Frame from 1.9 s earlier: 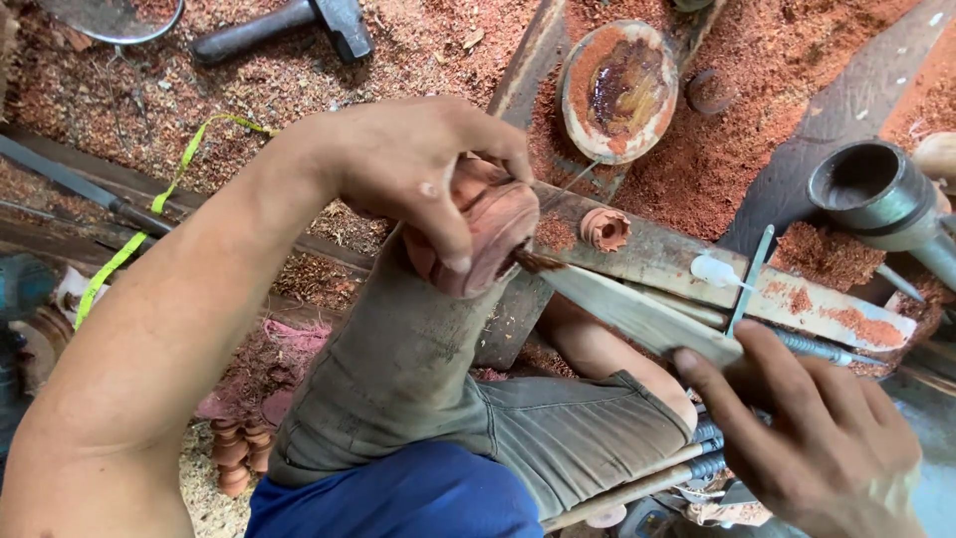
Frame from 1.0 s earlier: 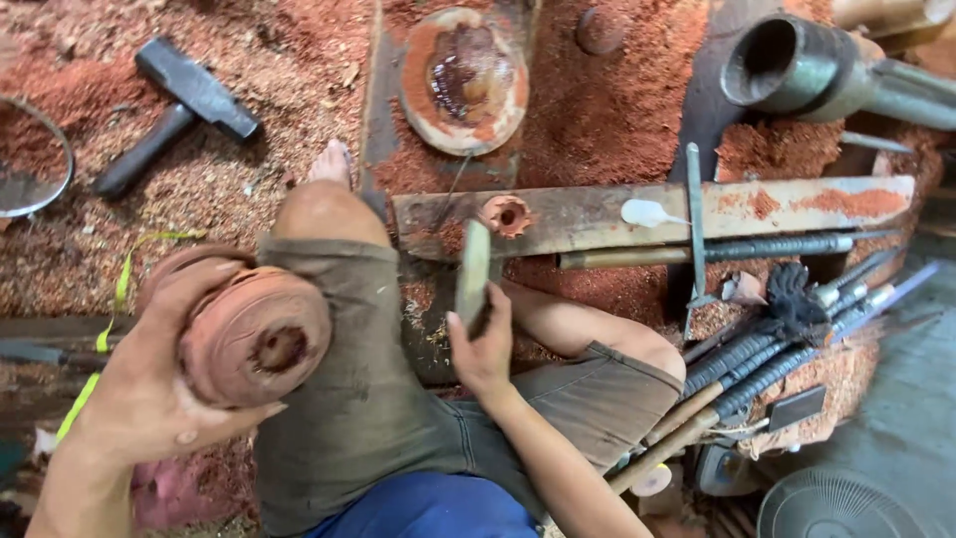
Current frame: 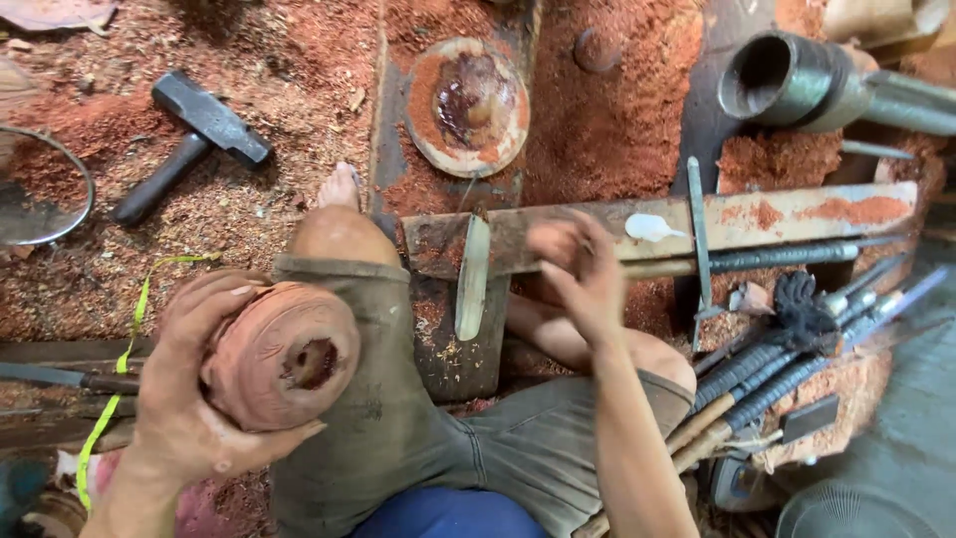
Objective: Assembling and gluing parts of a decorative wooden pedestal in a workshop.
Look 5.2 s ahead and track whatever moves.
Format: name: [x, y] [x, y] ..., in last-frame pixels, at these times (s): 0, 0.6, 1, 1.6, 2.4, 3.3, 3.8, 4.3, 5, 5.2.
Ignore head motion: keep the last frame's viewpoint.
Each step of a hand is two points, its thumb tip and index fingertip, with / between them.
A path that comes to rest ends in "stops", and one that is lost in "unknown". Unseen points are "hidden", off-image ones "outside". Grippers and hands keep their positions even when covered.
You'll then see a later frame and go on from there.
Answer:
large carved wooden pedestal body: [276, 353] [411, 374] [401, 360] [401, 353] [388, 336] [398, 344] [404, 346] [384, 309] [359, 284] [345, 295]
small crown-shaped wooden top piece: [554, 242] [576, 402] [495, 370] [495, 359] [467, 345] [489, 350] [491, 343] [324, 224] [312, 184] [333, 189]
left hand: [322, 412]/[249, 292] [447, 453]/[411, 298] [438, 432]/[403, 281] [440, 431]/[404, 277] [430, 414]/[386, 259] [441, 417]/[399, 267] [446, 415]/[397, 284] [329, 342]/[339, 241] [312, 311]/[281, 218] [329, 312]/[294, 207]
right hand: [542, 271]/[570, 217] [590, 450]/[590, 345] [530, 418]/[501, 341] [525, 406]/[488, 332] [506, 393]/[449, 312] [528, 395]/[494, 329] [488, 395]/[498, 312] [404, 418]/[456, 275] [407, 407]/[438, 279] [456, 369]/[470, 260]

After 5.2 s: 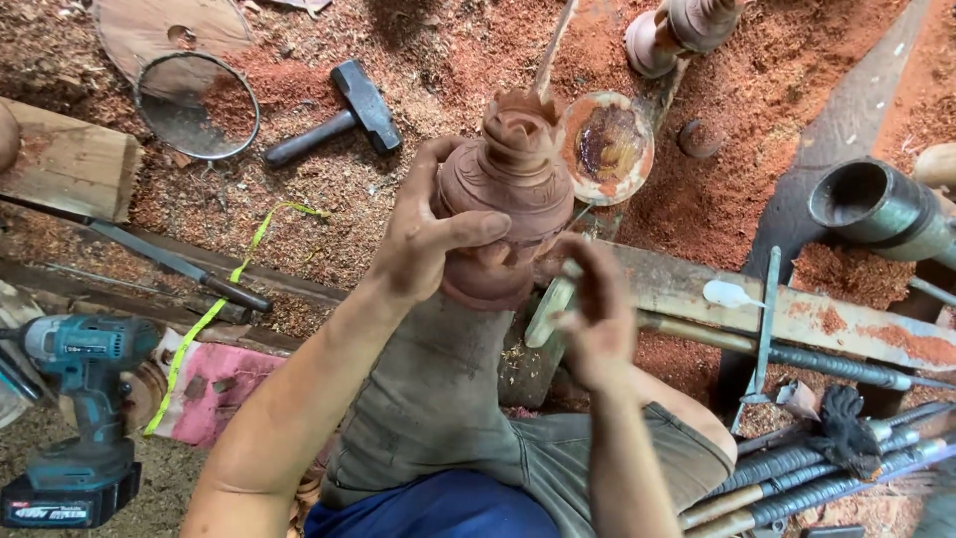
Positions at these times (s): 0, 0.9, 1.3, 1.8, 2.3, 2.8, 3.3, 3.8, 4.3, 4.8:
large carved wooden pedestal body: [499, 217] [528, 221] [533, 227] [508, 240] [476, 243] [497, 273] [517, 312] [678, 321] [687, 284] [682, 275]
small crown-shaped wooden top piece: [523, 130] [587, 205] [571, 205] [560, 202] [511, 214] [587, 305] [655, 345] [704, 397] [701, 418] [640, 379]
left hand: [498, 216]/[477, 140] [546, 299]/[516, 169] [523, 300]/[510, 175] [487, 282]/[497, 175] [459, 296]/[466, 159] [494, 351]/[502, 211] [513, 381]/[517, 241] [619, 372]/[679, 273] [653, 332]/[675, 240] [659, 334]/[658, 234]
right hand: [555, 319]/[585, 238] [589, 244]/[599, 189] [540, 198]/[640, 209] [576, 228]/[579, 207] [507, 227]/[520, 210] [599, 365]/[577, 260] [673, 383]/[675, 316] [709, 438]/[727, 364] [699, 460]/[717, 405] [644, 408]/[656, 367]

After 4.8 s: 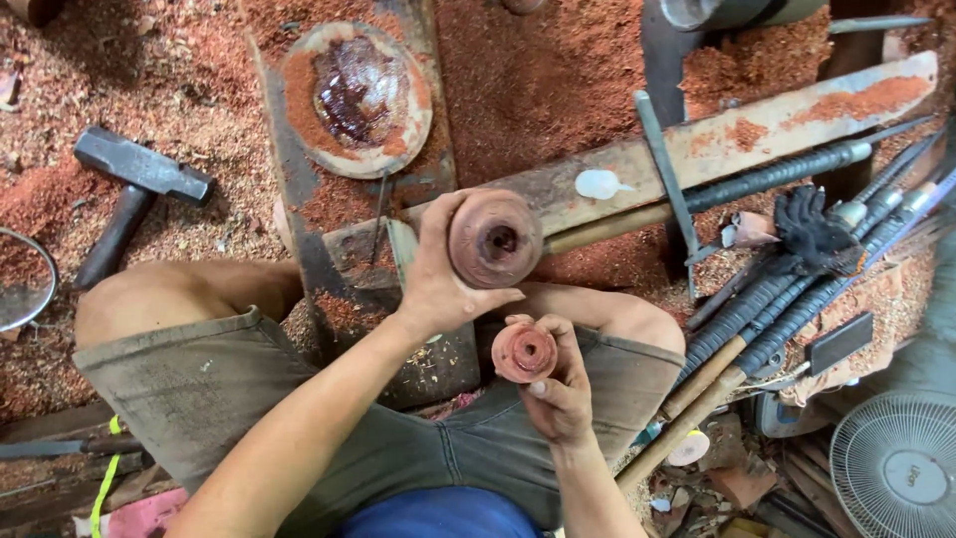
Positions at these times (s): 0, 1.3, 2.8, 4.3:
large carved wooden pedestal body: [493, 238] [470, 246] stops
small crown-shaped wooden top piece: [524, 353] [366, 319] [473, 333] [459, 338]
pale pointed glue spatula: [402, 251] [419, 274] [579, 329] [554, 329]
left hand: [520, 296]/[459, 194] [364, 376]/[348, 285] [482, 360]/[461, 279] [443, 348]/[444, 267]
right hand: [533, 387]/[541, 324] [422, 336]/[441, 296] [709, 447]/[656, 345] [638, 427]/[631, 362]

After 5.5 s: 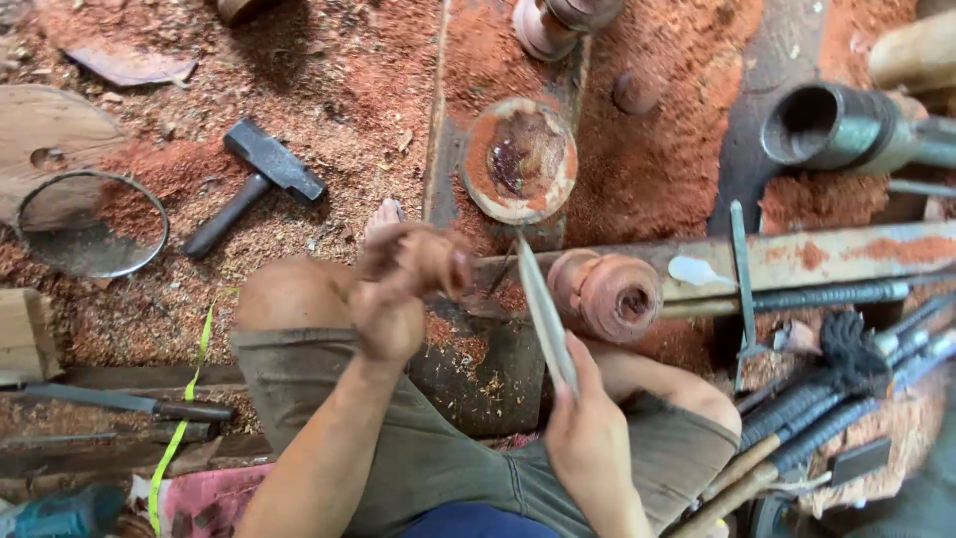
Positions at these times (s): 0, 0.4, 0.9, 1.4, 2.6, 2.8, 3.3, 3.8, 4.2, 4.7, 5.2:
small crown-shaped wooden top piece: [433, 263] [379, 242] [380, 246] [428, 241] [497, 329] [500, 335] [507, 340] [507, 346] [507, 346] [503, 347] [507, 333]
pale pointed glue spatula: [547, 321] [539, 238] [535, 235] [622, 323] [620, 439] [619, 430] [624, 431] [647, 446] [641, 441] [644, 444] [639, 438]
left hand: [417, 276]/[436, 236] [340, 246]/[350, 210] [338, 252]/[355, 211] [396, 236]/[416, 213] [452, 327]/[507, 285] [452, 332]/[512, 292] [465, 341]/[518, 299] [461, 345]/[522, 304] [463, 353]/[521, 308] [459, 355]/[517, 309] [468, 367]/[483, 296]
right hand: [563, 384]/[576, 336] [563, 284]/[566, 247] [567, 272]/[565, 235] [657, 386]/[662, 341] [683, 498]/[696, 482] [690, 487]/[697, 482] [671, 507]/[665, 489] [690, 522]/[685, 503] [689, 525]/[690, 497] [690, 519]/[685, 503] [669, 514]/[696, 495]

